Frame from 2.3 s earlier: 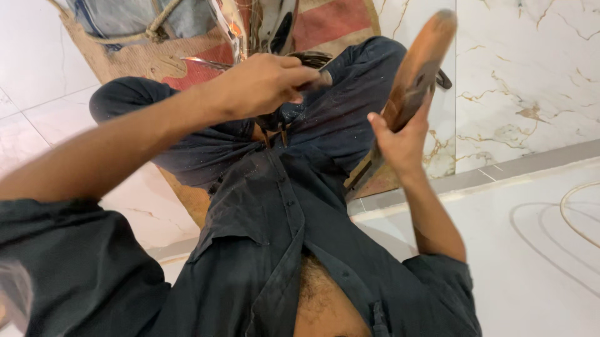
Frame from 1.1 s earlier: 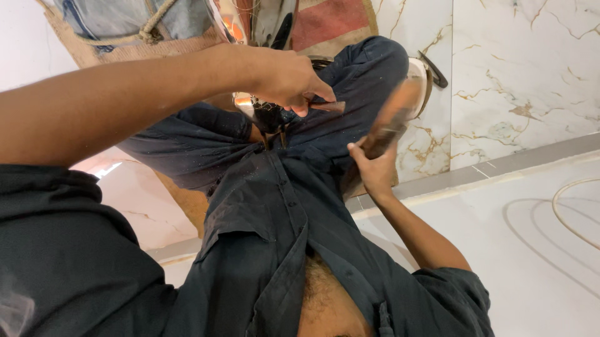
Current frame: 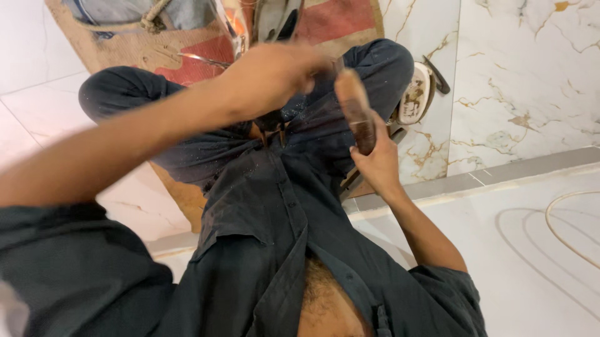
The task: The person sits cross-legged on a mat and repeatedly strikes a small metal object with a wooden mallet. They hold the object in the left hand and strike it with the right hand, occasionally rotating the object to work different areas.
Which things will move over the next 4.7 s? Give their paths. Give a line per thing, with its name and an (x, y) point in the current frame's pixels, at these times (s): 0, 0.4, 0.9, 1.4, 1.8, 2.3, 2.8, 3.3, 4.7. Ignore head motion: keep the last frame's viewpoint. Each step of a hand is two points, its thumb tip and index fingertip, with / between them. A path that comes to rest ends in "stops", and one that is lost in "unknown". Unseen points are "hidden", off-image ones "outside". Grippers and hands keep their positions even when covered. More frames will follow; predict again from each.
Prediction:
long wooden mallet stick: (363, 131) (391, 61) (399, 18) (383, 29) (381, 71) (381, 110) (387, 107) (351, 113) outside
small metal chisel: (321, 71) (248, 71) (244, 75) (268, 52) (298, 68) (305, 75) (310, 74) (182, 22) (285, 44)
left hand: (308, 85)/(324, 63) (273, 75)/(251, 52) (264, 75)/(241, 57) (277, 74)/(271, 43) (293, 89)/(302, 59) (295, 94)/(314, 70) (298, 94)/(301, 77) outside (302, 63)/(293, 28)
right hand: (355, 145)/(374, 110) (374, 82)/(405, 25) (365, 30)/outside (377, 55)/(367, 4) (367, 86)/(387, 41) (351, 129)/(392, 99) (361, 122)/(396, 86) (345, 128)/(366, 88) (419, 51)/outside

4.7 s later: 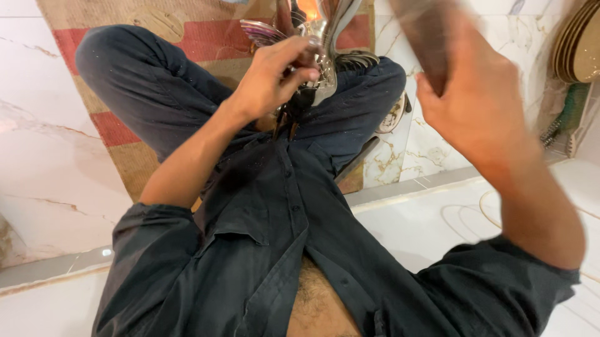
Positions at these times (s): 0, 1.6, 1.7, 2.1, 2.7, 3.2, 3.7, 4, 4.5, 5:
long wooden mallet stick: (433, 47) hidden (422, 19) (461, 49) (418, 119) (378, 108) (403, 70) (391, 39) (374, 65) (360, 78)
small metal chisel: (306, 54) (295, 48) (298, 43) (321, 57) (343, 86) (306, 55) (302, 48) (265, 54) (253, 78) (248, 69)
left hand: (316, 73)/(318, 43) (311, 62)/(303, 36) (315, 62)/(307, 33) (328, 77)/(328, 51) (332, 98)/(357, 77) (314, 79)/(319, 47) (308, 68)/(313, 46) (286, 60)/(278, 45) (271, 65)/(260, 56) (266, 62)/(256, 51)

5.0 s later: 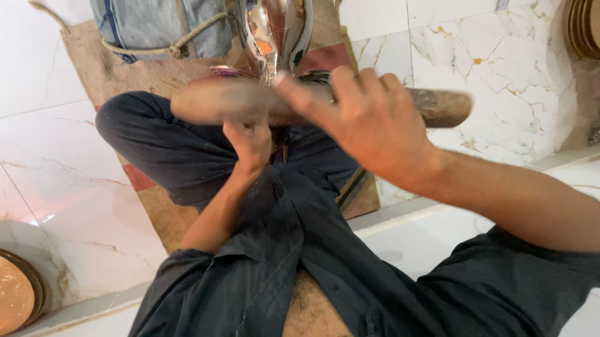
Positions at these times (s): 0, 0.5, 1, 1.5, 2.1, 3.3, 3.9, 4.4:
long wooden mallet stick: (319, 103) (308, 86) (372, 86) (389, 83) (373, 119) (347, 107) (345, 111) (346, 129)
small metal chisel: (250, 114) (244, 107) (251, 97) (282, 86) (295, 100) (133, 22) (140, 29) (144, 45)
left hand: (266, 107)/(257, 100) (262, 104)/(249, 98) (265, 98)/(258, 90) (278, 103)/(288, 79) (284, 114)/(307, 93) (141, 21)/(139, 11) (145, 29)/(148, 19) (157, 33)/(162, 34)
right hand: (337, 100)/(288, 77) (338, 86)/(296, 68) (351, 77)/(311, 41) (365, 105)/(381, 62) (367, 125)/(385, 104) (332, 121)/(360, 108) (333, 124)/(358, 109) (331, 148)/(354, 123)

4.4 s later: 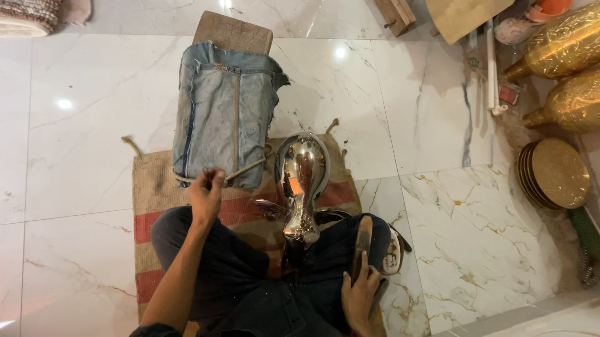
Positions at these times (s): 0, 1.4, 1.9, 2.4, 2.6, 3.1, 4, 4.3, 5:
small metal chisel: (209, 182) (251, 198) (250, 204) (246, 205) (245, 205) (246, 203) (245, 203) (245, 202) (236, 209)
left hand: (222, 174)/(224, 175) (252, 189)/(260, 184) (253, 195)/(260, 188) (252, 197)/(259, 187) (252, 197)/(260, 187) (251, 196)/(260, 188) (250, 197)/(259, 189) (250, 198)/(259, 189) (246, 206)/(248, 201)
right hand: (346, 274)/(367, 251) (351, 192)/(344, 203) (350, 199)/(342, 208) (347, 207)/(339, 202) stops

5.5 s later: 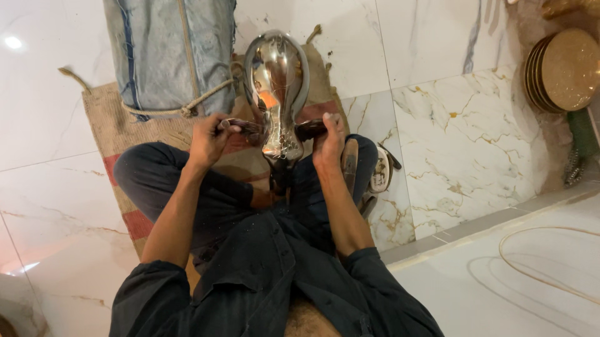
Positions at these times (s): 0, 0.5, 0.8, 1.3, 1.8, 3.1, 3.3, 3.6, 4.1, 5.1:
long wooden mallet stick: (349, 180) (349, 180) (349, 180) (346, 190) (396, 139) (339, 122) (352, 106) (340, 105) (381, 110) (368, 129)
small metal chisel: (223, 127) (222, 91) (219, 92) (240, 94) (283, 98) (253, 124) (255, 108) (260, 115) (266, 109) (307, 108)
shiny winged metal figurine: (278, 116) (276, 72) (278, 96) (305, 111) stops
left hand: (239, 123)/(235, 118) (240, 81)/(231, 80) (234, 83)/(223, 77) (264, 103)/(259, 92) (287, 113)/(291, 89) (266, 113)/(252, 103) (272, 110)/(255, 97) (275, 110)/(263, 102) (280, 107)/(271, 101) (297, 120)/(311, 103)
right hand: (327, 109)/(331, 119) (324, 70)/(326, 74) (325, 77)/(330, 73) (334, 185)/(366, 158) (367, 151)/(408, 118) (338, 108)/(303, 100) (348, 97)/(320, 84) (346, 99)/(308, 83) (361, 94)/(326, 78) (360, 144)/(384, 114)

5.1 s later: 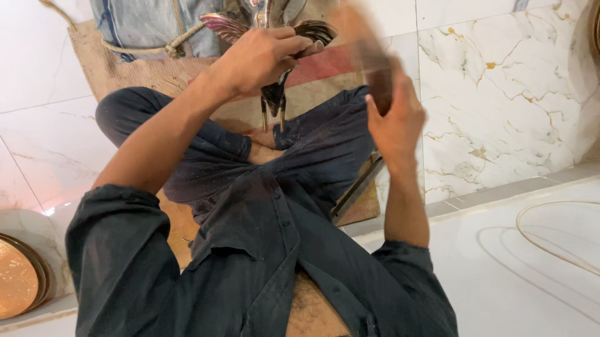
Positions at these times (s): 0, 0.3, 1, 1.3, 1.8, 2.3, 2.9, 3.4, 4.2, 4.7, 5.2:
long wooden mallet stick: (377, 77) (356, 117) (356, 123) (369, 112) (377, 50) (377, 44) (407, 59) (373, 85) (334, 135) (335, 133) (330, 129)
small metal chisel: (305, 50) (315, 60) (325, 65) (313, 24) (261, 61) (262, 49) (288, 36) (303, 47) (309, 87) (313, 71) (309, 82)
left hand: (294, 65)/(309, 44) (304, 65)/(325, 46) (308, 72)/(331, 61) (309, 42)/(312, 27) (277, 58)/(263, 54) (273, 51)/(266, 45) (289, 55)/(292, 31) (293, 61)/(306, 42) (296, 92)/(310, 87) (297, 84)/(318, 64) (293, 88)/(312, 78)
right hand: (368, 96)/(398, 58) (345, 133)/(373, 102) (342, 134)/(390, 107) (351, 133)/(383, 94) (387, 56)/(359, 25) (381, 35)/(334, 12) (375, 72)/(426, 24) (370, 99)/(391, 55) (318, 144)/(357, 124) (312, 144)/(350, 119) (314, 140)/(358, 119)

